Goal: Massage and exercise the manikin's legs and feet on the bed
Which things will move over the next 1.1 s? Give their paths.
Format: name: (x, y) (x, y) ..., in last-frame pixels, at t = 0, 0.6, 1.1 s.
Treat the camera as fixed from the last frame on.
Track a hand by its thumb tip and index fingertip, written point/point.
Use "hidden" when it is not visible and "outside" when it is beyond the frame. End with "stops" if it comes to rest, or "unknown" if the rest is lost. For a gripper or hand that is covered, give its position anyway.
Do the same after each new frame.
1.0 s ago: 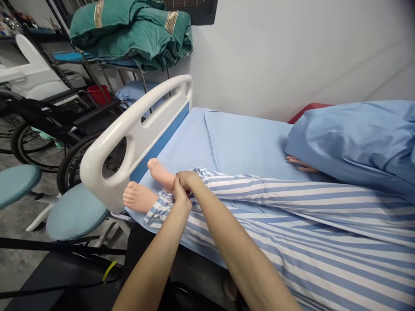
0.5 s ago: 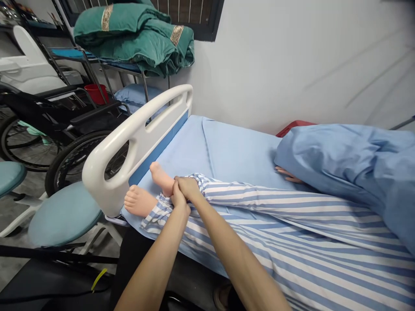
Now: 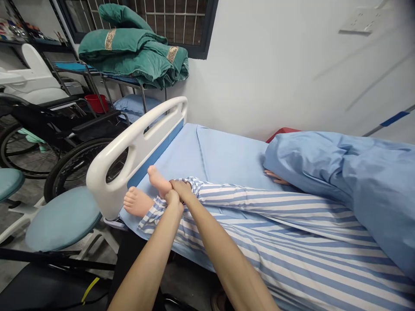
left hand: (176, 187)/(175, 185) (175, 182)/(177, 184) (147, 184)/(157, 186)

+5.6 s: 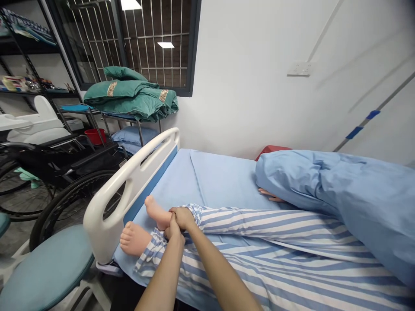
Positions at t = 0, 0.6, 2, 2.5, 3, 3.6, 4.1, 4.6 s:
manikin's left foot: (135, 239) (135, 239) (135, 239) (136, 240) (138, 237) (137, 237) (137, 229) (139, 231)
right hand: (174, 215)/(170, 213) (175, 219)/(172, 215) (172, 230)/(169, 220) (147, 262)/(152, 241) (157, 263)/(158, 241) (157, 265)/(158, 248) (159, 257)/(161, 244) (162, 251)/(162, 238)

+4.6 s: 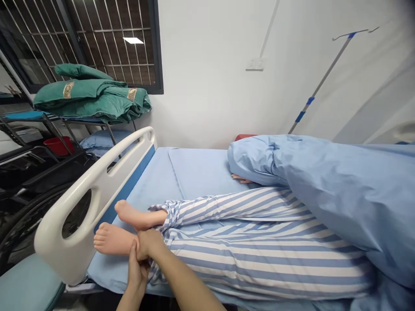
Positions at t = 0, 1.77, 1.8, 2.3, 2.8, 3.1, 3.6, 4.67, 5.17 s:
manikin's left foot: (114, 240) (114, 240) (114, 240) (115, 240) (128, 245) stops
right hand: (139, 255)/(140, 241) (140, 258)/(142, 249) (140, 260)/(142, 251) (139, 258)/(141, 240) (135, 235)/(136, 220) (141, 235)/(147, 214) (140, 233)/(147, 214) stops

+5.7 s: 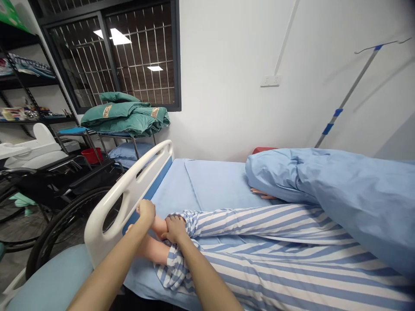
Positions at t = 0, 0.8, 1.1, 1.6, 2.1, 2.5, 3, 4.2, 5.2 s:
manikin's left foot: (150, 248) (150, 248) (150, 248) (144, 243) (145, 247) (145, 243) (144, 246) (142, 244) (143, 243)
left hand: (151, 211)/(149, 213) (151, 200)/(151, 202) (150, 211)/(152, 208) (139, 227)/(137, 226) (150, 225)/(148, 229) (143, 218)/(139, 223) (139, 225)/(139, 230) (141, 227)/(137, 225) (140, 220)/(137, 225)
right hand: (161, 235)/(167, 223) (162, 231)/(168, 221) (162, 233)/(167, 221) (147, 254)/(152, 239) (154, 266)/(156, 242) stops

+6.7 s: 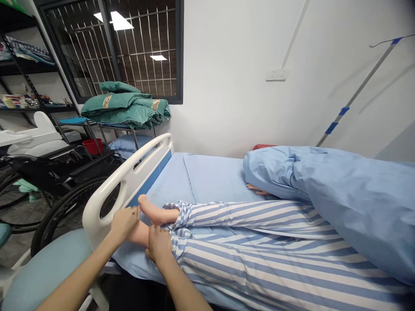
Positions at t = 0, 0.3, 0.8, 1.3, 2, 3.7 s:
left hand: (138, 210)/(135, 215) (132, 211)/(131, 212) (115, 224)/(123, 223) (141, 214)/(146, 215) (128, 222)/(130, 217) unknown
right hand: (147, 251)/(152, 229) (147, 252)/(151, 231) (152, 226)/(152, 214) (153, 226)/(159, 211) (157, 220)/(161, 207) (154, 221)/(161, 207)

